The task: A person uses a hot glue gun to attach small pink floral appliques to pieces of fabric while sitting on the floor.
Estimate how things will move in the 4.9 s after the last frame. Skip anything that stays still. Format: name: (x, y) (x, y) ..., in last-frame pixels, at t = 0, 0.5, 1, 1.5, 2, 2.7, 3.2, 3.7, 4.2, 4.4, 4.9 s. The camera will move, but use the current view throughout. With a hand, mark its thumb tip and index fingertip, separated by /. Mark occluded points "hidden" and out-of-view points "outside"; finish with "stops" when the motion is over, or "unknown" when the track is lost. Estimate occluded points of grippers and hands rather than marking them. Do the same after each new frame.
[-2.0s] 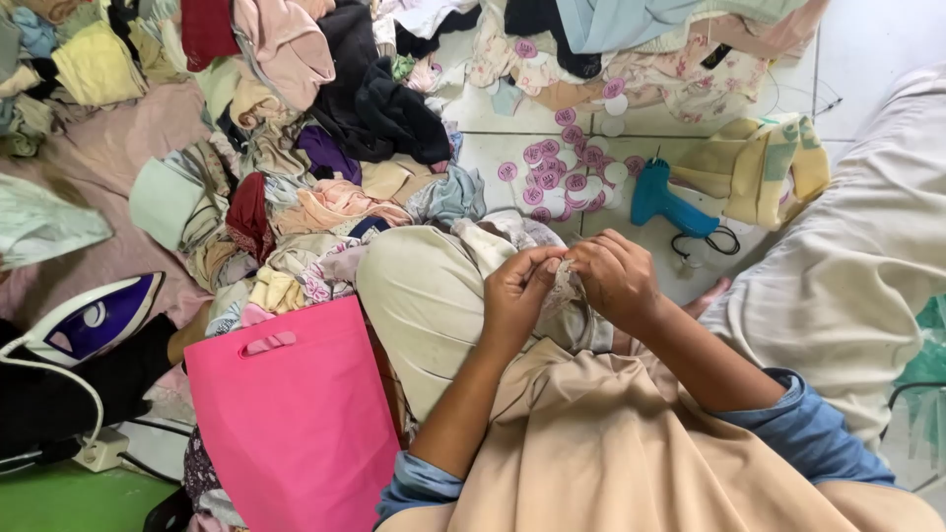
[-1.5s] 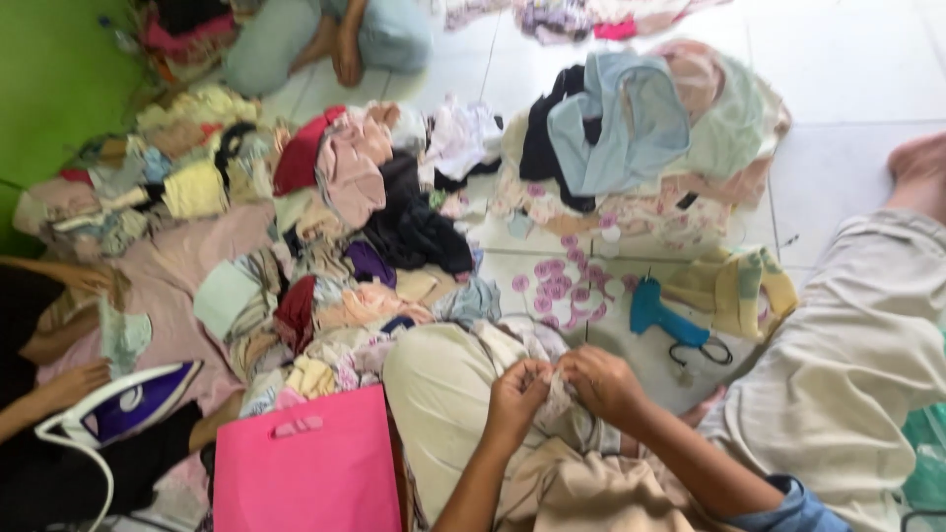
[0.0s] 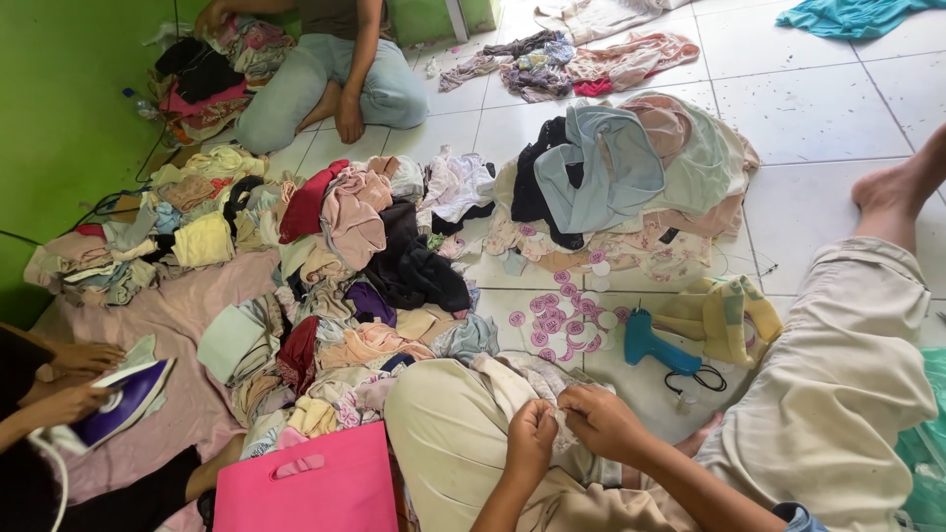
cream lace-trimmed underwear: (535, 387) (531, 383) (534, 385) (557, 376) (576, 387) (577, 388) (577, 395) (650, 323) (656, 336) (656, 337) (666, 330)
left hand: (552, 411)/(555, 418) (555, 412)/(555, 418) (555, 407)/(553, 416) (554, 402)/(553, 406) (564, 365)/(566, 363) (572, 378)/(571, 372) (572, 374)/(568, 373) (590, 380)/(588, 378) (607, 412)/(597, 384) (603, 414)/(595, 390) (595, 375)/(591, 376)
right hand: (567, 413)/(565, 415) (575, 417)/(574, 422) (582, 413)/(561, 415) (562, 404)/(561, 404) (573, 374)/(573, 373) (575, 375)/(576, 380) (572, 377)/(575, 377) (712, 247)/(749, 289) (678, 311)/(683, 313) (667, 323)/(669, 324) (633, 352)/(631, 348)

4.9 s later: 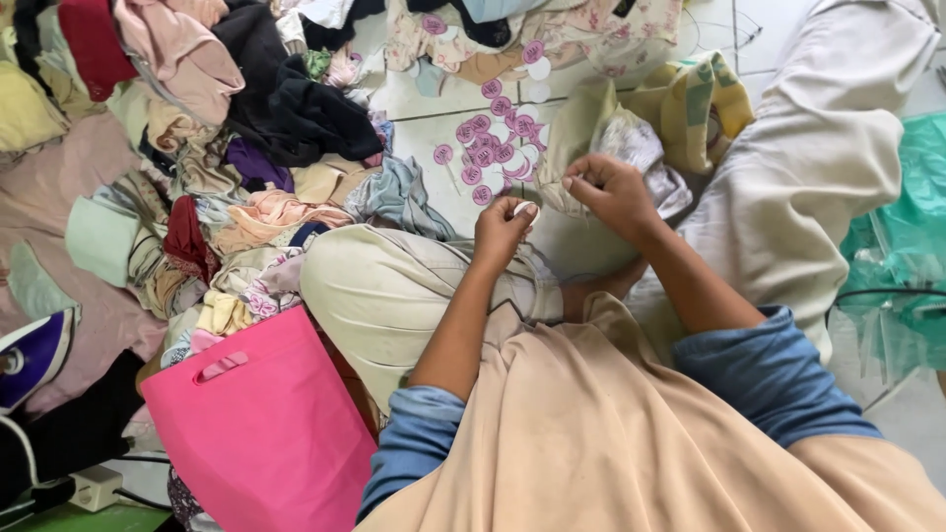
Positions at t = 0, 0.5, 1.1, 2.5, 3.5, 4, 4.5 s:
cream lace-trimmed underwear: (609, 148) (579, 172) stops
left hand: (533, 208)/(529, 209) (507, 221)/(510, 192) (517, 225)/(523, 206) (523, 232)/(528, 223) stops
right hand: (571, 179)/(568, 174) (531, 210)/(532, 204) (530, 211)/(530, 207) (528, 219)/(535, 219) (528, 224)/(537, 224) stops

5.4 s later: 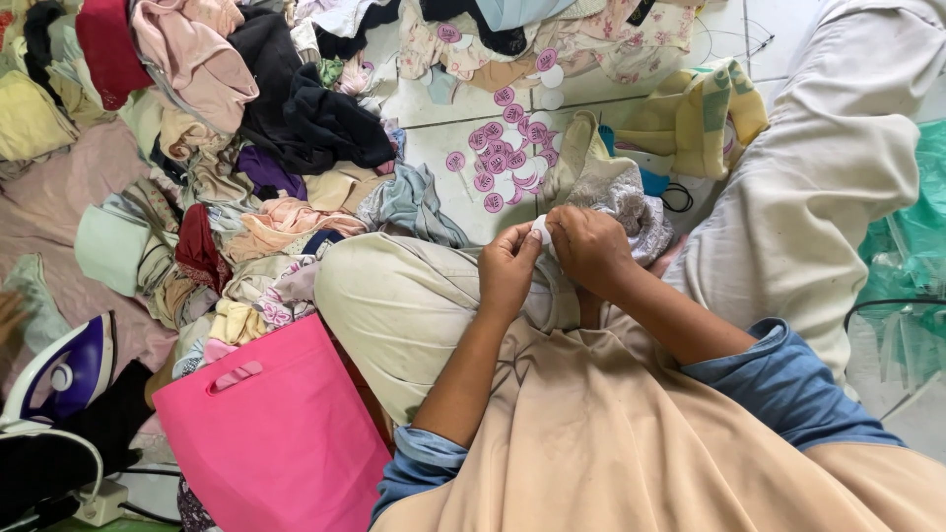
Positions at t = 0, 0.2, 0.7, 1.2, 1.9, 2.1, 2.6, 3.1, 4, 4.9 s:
right hand: (549, 223)/(553, 223) (546, 224)/(554, 226) (546, 221)/(556, 224) (556, 211)/(555, 222) (560, 202)/(558, 208) (559, 209)/(561, 212) (552, 214)/(551, 223) (543, 227)/(543, 229) (552, 221)/(554, 223) (552, 220)/(558, 226)

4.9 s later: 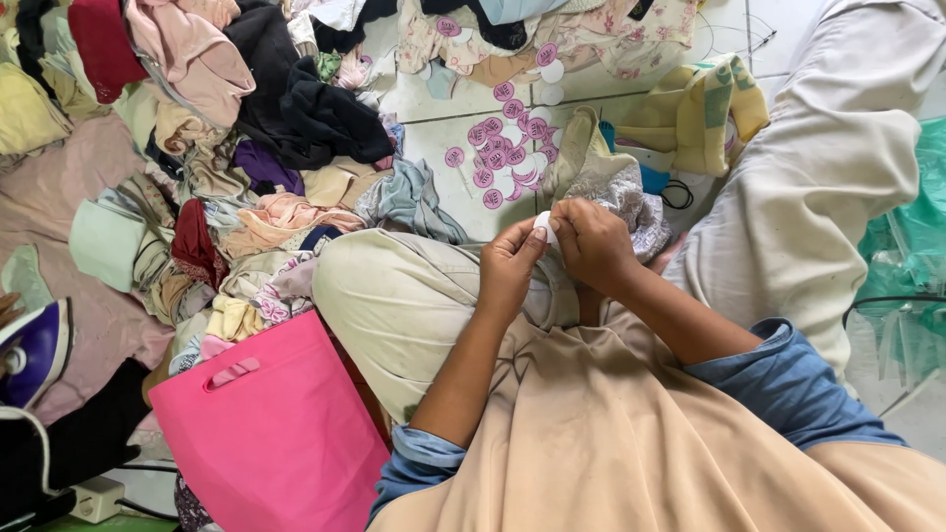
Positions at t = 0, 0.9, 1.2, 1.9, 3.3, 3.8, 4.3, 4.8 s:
left hand: (543, 229)/(548, 217) (541, 230)/(542, 226) (542, 232)/(542, 223) (533, 234)/(535, 232) (531, 237)/(537, 232) (534, 237)/(538, 229) (532, 235)/(534, 227) (524, 235)/(530, 230)

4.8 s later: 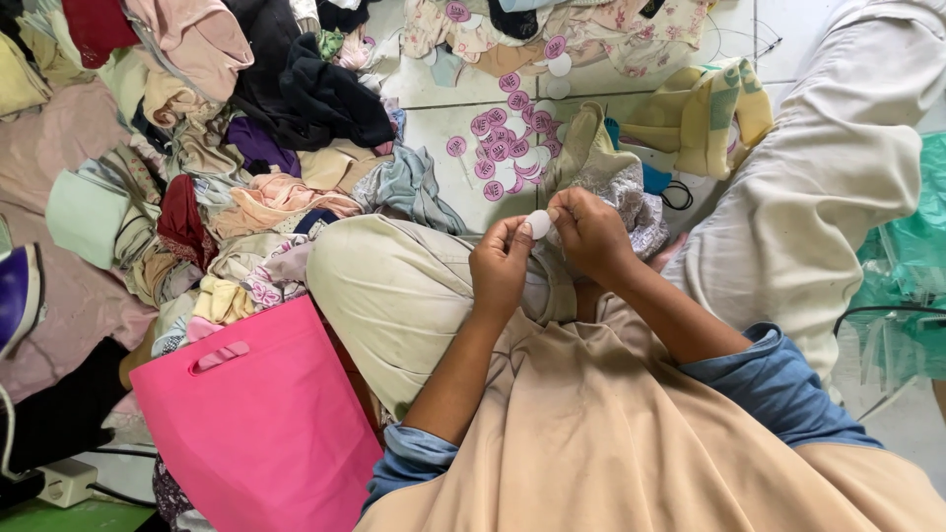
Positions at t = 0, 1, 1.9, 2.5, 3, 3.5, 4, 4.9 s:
right hand: (553, 208)/(554, 211) (540, 229)/(541, 232) (548, 223)/(558, 231) (547, 221)/(548, 227) (537, 228)/(537, 227) (539, 229)/(537, 229) (543, 224)/(547, 228) (539, 228)/(538, 231)

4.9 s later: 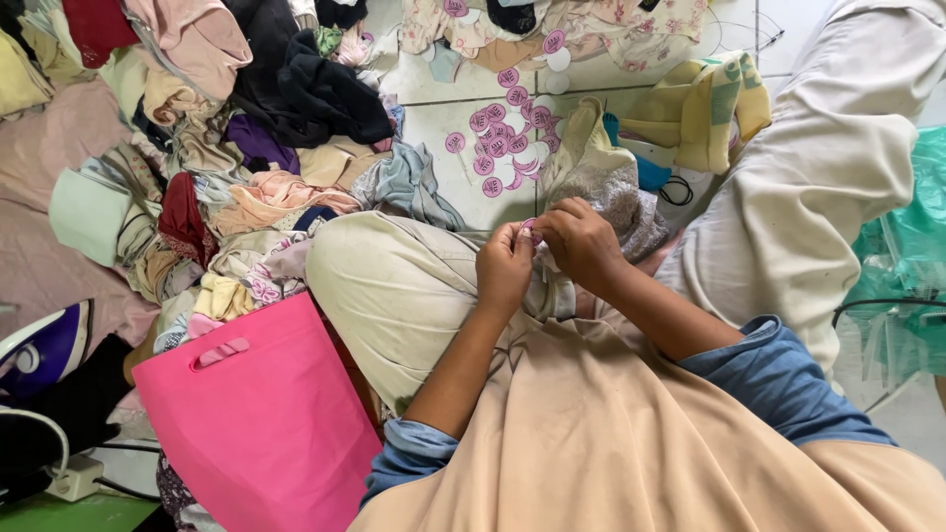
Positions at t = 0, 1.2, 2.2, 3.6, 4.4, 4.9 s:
round pink and white tag: (532, 228) (534, 230) (509, 184) hidden hidden hidden
left hand: (526, 229)/(534, 231) (526, 229)/(531, 228) (507, 192)/(502, 174) (530, 150)/(530, 154) (524, 139)/(521, 148) (514, 138)/(517, 142)
right hand: (538, 224)/(538, 226) (534, 230)/(538, 218) (565, 190)/(558, 196) (572, 194)/(570, 197) stops

